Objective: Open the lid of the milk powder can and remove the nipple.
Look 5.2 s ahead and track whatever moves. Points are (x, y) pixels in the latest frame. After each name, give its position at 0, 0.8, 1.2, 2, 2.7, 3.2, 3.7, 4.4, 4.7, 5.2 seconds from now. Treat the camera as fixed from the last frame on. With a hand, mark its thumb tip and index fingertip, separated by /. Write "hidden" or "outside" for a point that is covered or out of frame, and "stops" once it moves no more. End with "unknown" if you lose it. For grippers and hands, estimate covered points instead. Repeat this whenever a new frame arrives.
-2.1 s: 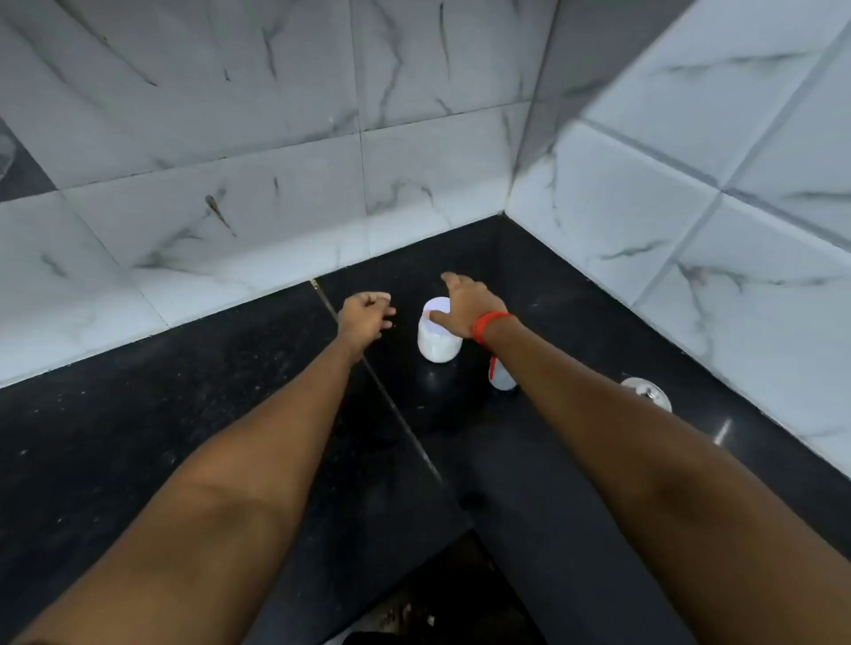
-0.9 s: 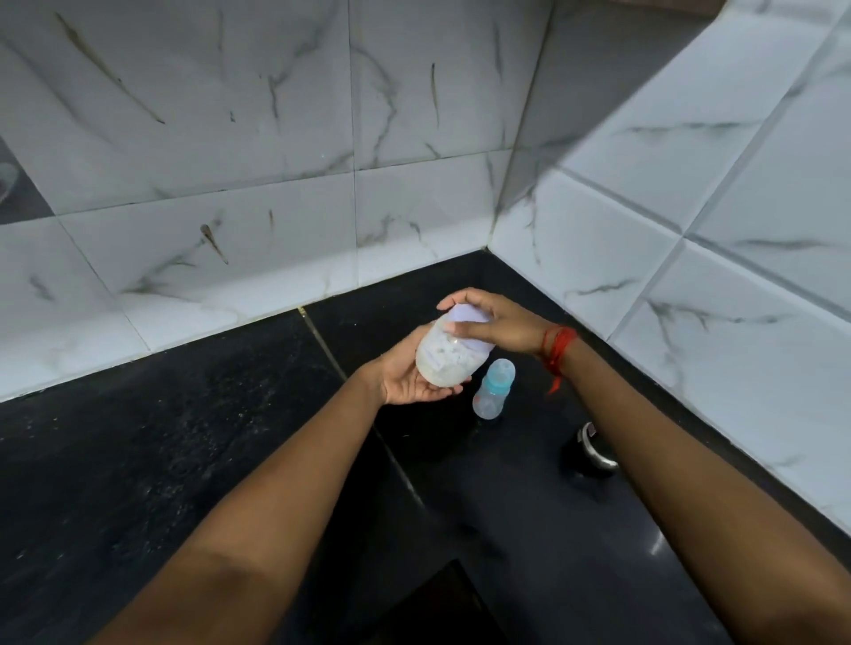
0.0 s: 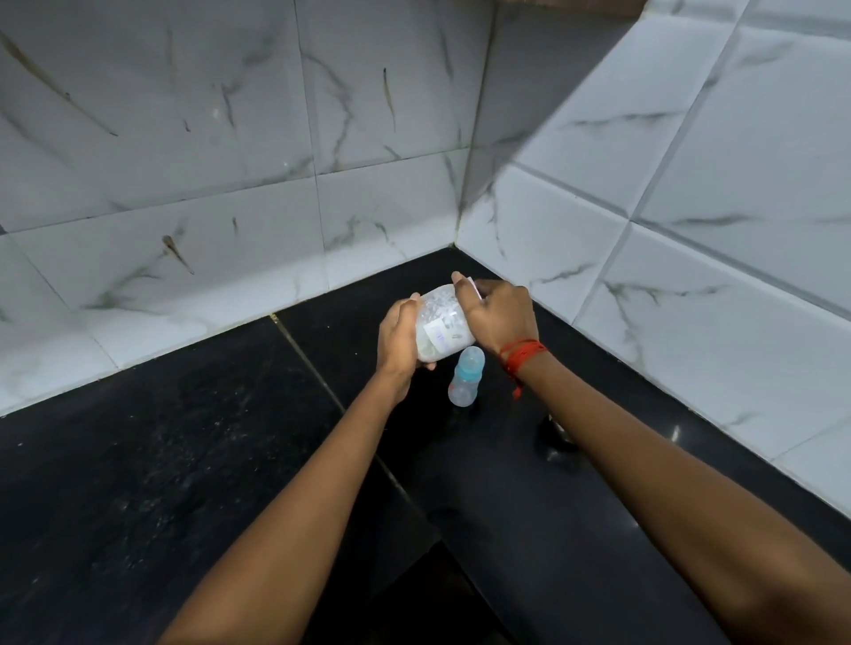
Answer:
clear jar of milk powder: (441, 324) (434, 333) (423, 336) (433, 327) (406, 355) stops
lavender jar lid: (472, 293) (464, 310) (449, 304) (457, 275) (448, 303) (436, 338) stops
clear dome bottle cap: (472, 358) (472, 358) (472, 358) (472, 358) (472, 358) (472, 358) (472, 358) (480, 350) (486, 334) (503, 321)
left hand: (414, 299)/(433, 310) (408, 311)/(446, 328) (400, 316)/(441, 330) (425, 340)/(439, 323) (395, 388)/(402, 345) (396, 390)/(401, 350) (392, 371)/(391, 354) (478, 390)/(467, 370) (483, 402)/(476, 378) (480, 390)/(469, 362)
right hand: (458, 274)/(480, 316) (446, 298)/(461, 280) (456, 331)/(429, 272) (448, 280)/(438, 262) (434, 311)/(452, 291) (425, 351)/(437, 319) (451, 317)/(461, 309) (466, 355)/(486, 350) (470, 337)/(488, 330) (502, 326)/(508, 310)

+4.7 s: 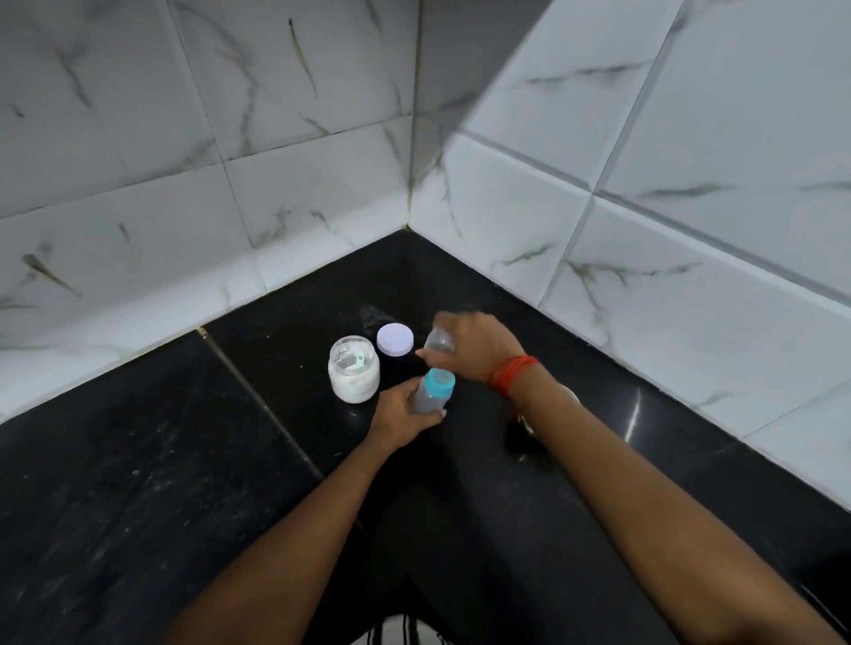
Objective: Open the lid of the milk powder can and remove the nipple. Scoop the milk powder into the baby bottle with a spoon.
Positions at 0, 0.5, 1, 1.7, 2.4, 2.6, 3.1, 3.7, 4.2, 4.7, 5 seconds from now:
clear baby bottle: (428, 398) (419, 386) (409, 388) (435, 393) (433, 401) (427, 405) (419, 400) (419, 412) (420, 411) (427, 417) (426, 422)
clear dome bottle cap: (439, 343) (460, 321) (448, 373) hidden hidden hidden hidden (448, 375) stops
nipple with blue ring: (439, 382) (427, 365) (419, 367) (447, 376) (454, 393) (447, 394) (437, 383) (468, 389) (469, 390) (466, 382) (466, 382)
left hand: (443, 414)/(434, 387) (438, 403)/(425, 371) (427, 403)/(415, 372) (454, 404)/(441, 374) (448, 426)/(447, 390) (444, 429)/(441, 393) (444, 423)/(427, 388) (439, 439)/(427, 402) (438, 439)/(426, 402) (447, 450)/(429, 402) (362, 424)/(327, 388)
right hand: (420, 351)/(441, 338) (458, 328)/(465, 307) (449, 381)/(454, 350) (430, 353)/(469, 371) (437, 380)/(467, 368) (447, 420)/(430, 372) (434, 388)/(434, 370) (473, 389)/(478, 377) (463, 377)/(477, 356) (390, 323)/(390, 312) (371, 328)/(369, 318)

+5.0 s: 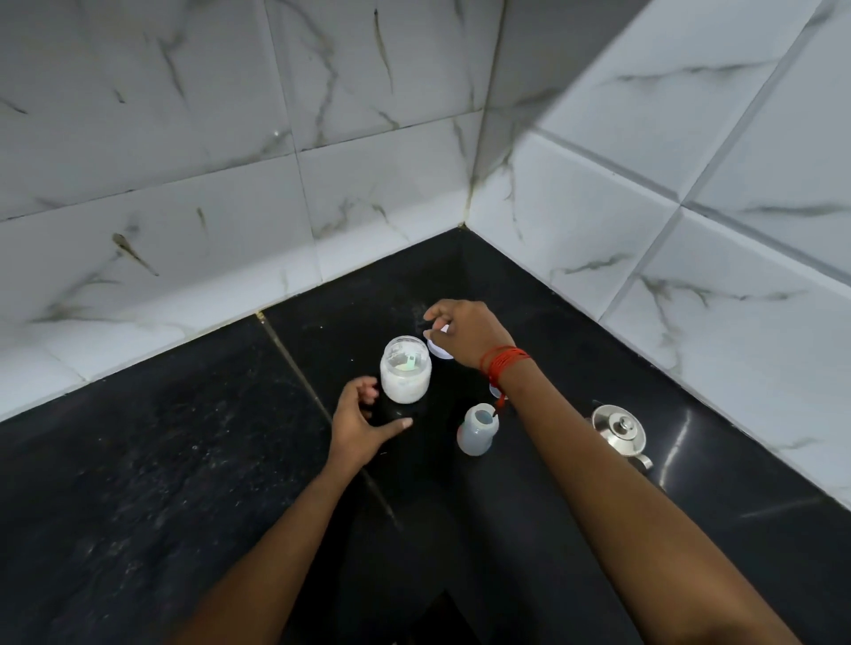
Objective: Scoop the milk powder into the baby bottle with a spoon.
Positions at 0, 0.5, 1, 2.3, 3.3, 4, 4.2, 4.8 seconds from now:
clear jar of milk powder: (406, 370) (409, 367) (419, 380) (418, 350) (422, 366) (425, 371) (427, 372) (418, 381)
pale green measuring scoop: (410, 362) hidden hidden (426, 345) (452, 350) (448, 365) (448, 363) (450, 355)
left hand: (411, 427)/(378, 386) (424, 402)/(410, 338) (423, 411)/(433, 345) (444, 380)/(409, 316) (452, 401)/(415, 343) (453, 407)/(422, 350) (453, 409)/(422, 350) (443, 417)/(414, 360)
right hand: (430, 332)/(428, 321) (433, 358)/(415, 354) (448, 374)/(445, 375) (478, 380)/(464, 390) (490, 359)/(485, 349) (482, 373)/(476, 366) stops

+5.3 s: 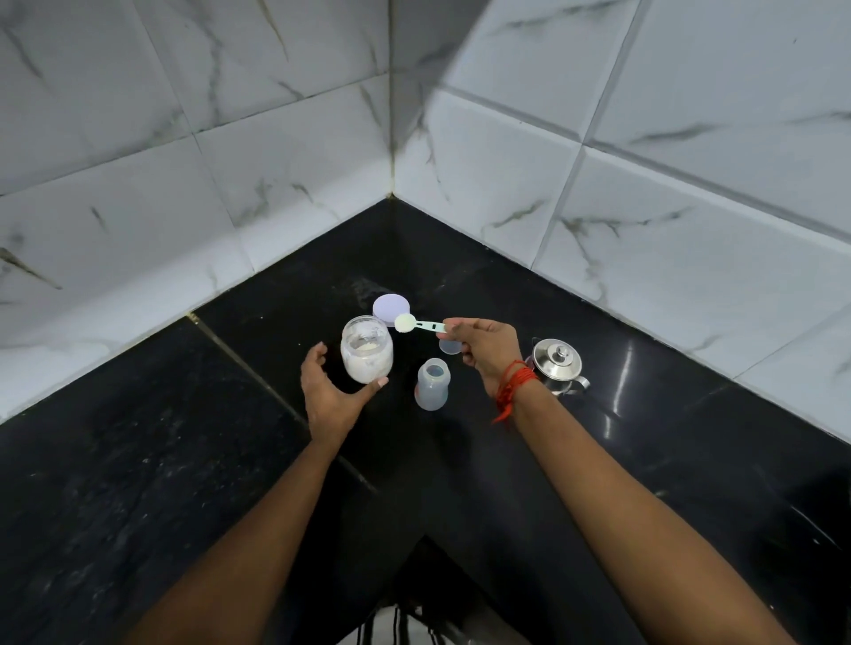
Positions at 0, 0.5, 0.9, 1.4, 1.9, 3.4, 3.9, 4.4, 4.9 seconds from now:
clear baby bottle: (432, 384) (435, 385) (431, 374) (436, 368) (438, 371) (434, 361) stops
pale green measuring scoop: (419, 324) (453, 343) (464, 346) (465, 350) (462, 359) (459, 334) (464, 329) (456, 343) (457, 343)
left hand: (383, 383)/(328, 352) (453, 399)/(420, 361) (450, 392)/(431, 360) (458, 386)/(436, 350) (460, 390)/(438, 355) (456, 374)/(435, 341) stops
right hand: (450, 333)/(444, 327) (480, 352)/(476, 350) (494, 358)/(493, 354) (493, 364)/(493, 360) (488, 368)/(486, 362) (493, 347)/(489, 340) (497, 349)/(493, 342) (485, 364)/(482, 359) (486, 361)/(484, 354)

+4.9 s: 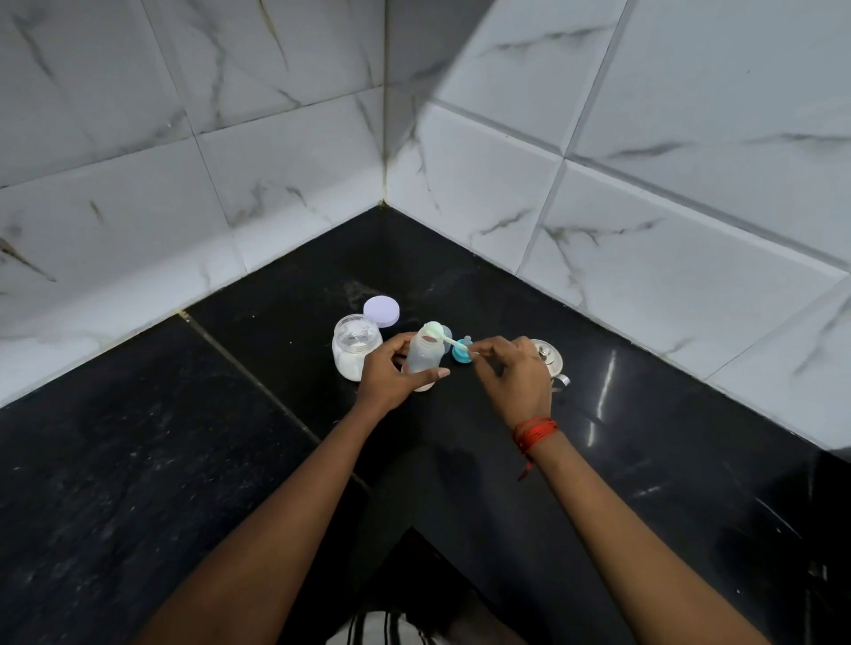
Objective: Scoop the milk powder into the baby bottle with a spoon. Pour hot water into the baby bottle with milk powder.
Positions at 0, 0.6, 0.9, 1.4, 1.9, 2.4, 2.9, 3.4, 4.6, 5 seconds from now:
clear baby bottle: (424, 356) (424, 356) (425, 356) (427, 355) (429, 368) (440, 381) (435, 387) (435, 387) (444, 378) (443, 378)
pale green measuring scoop: (445, 338) (447, 339) (447, 343) (448, 342) (456, 339) (456, 342) (380, 317) (356, 337) stops
left hand: (445, 372)/(424, 339) (445, 373)/(424, 340) (447, 373)/(424, 341) (447, 372)/(426, 340) (449, 387)/(429, 355) (452, 406)/(432, 369) (353, 380)/(310, 341) (377, 371)/(354, 326) (461, 394)/(449, 367) (459, 398)/(446, 369)
right hand: (473, 356)/(471, 349) (474, 358)/(471, 349) (474, 359)/(472, 351) (475, 360)/(473, 351) (480, 357)/(478, 352) (479, 360)/(477, 353) (403, 316)/(397, 312) (388, 302)/(383, 297) (536, 331)/(543, 320) (550, 379)/(561, 392)

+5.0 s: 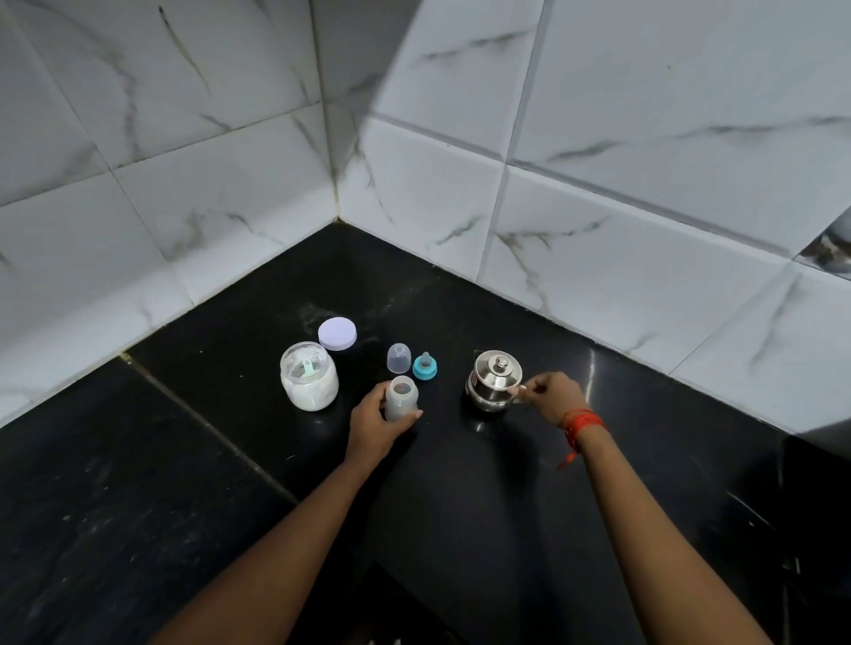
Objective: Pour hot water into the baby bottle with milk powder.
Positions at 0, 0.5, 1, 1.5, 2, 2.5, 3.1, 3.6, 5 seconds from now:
clear baby bottle: (400, 399) (401, 399) (409, 370) (413, 380) (413, 390) (415, 397) (420, 403) (428, 403) (427, 413)
small lidded steel pot: (493, 380) (491, 379) (501, 359) (494, 338) (475, 366) (470, 372) (472, 373) stops
left hand: (418, 418)/(403, 390) (419, 418)/(402, 389) (431, 390)/(410, 355) (438, 402)/(412, 369) (436, 414)/(414, 374) (436, 418)/(415, 380) (446, 423)/(426, 385) (449, 422)/(431, 386) (448, 428)/(428, 395)
right hand: (510, 390)/(523, 403) (517, 380)/(518, 399) (532, 334)/(537, 357) (523, 294)/(523, 320) (484, 322)/(504, 352) (473, 328)/(505, 349) (471, 329)/(500, 352) (470, 330)/(496, 353) (472, 334)/(489, 357)

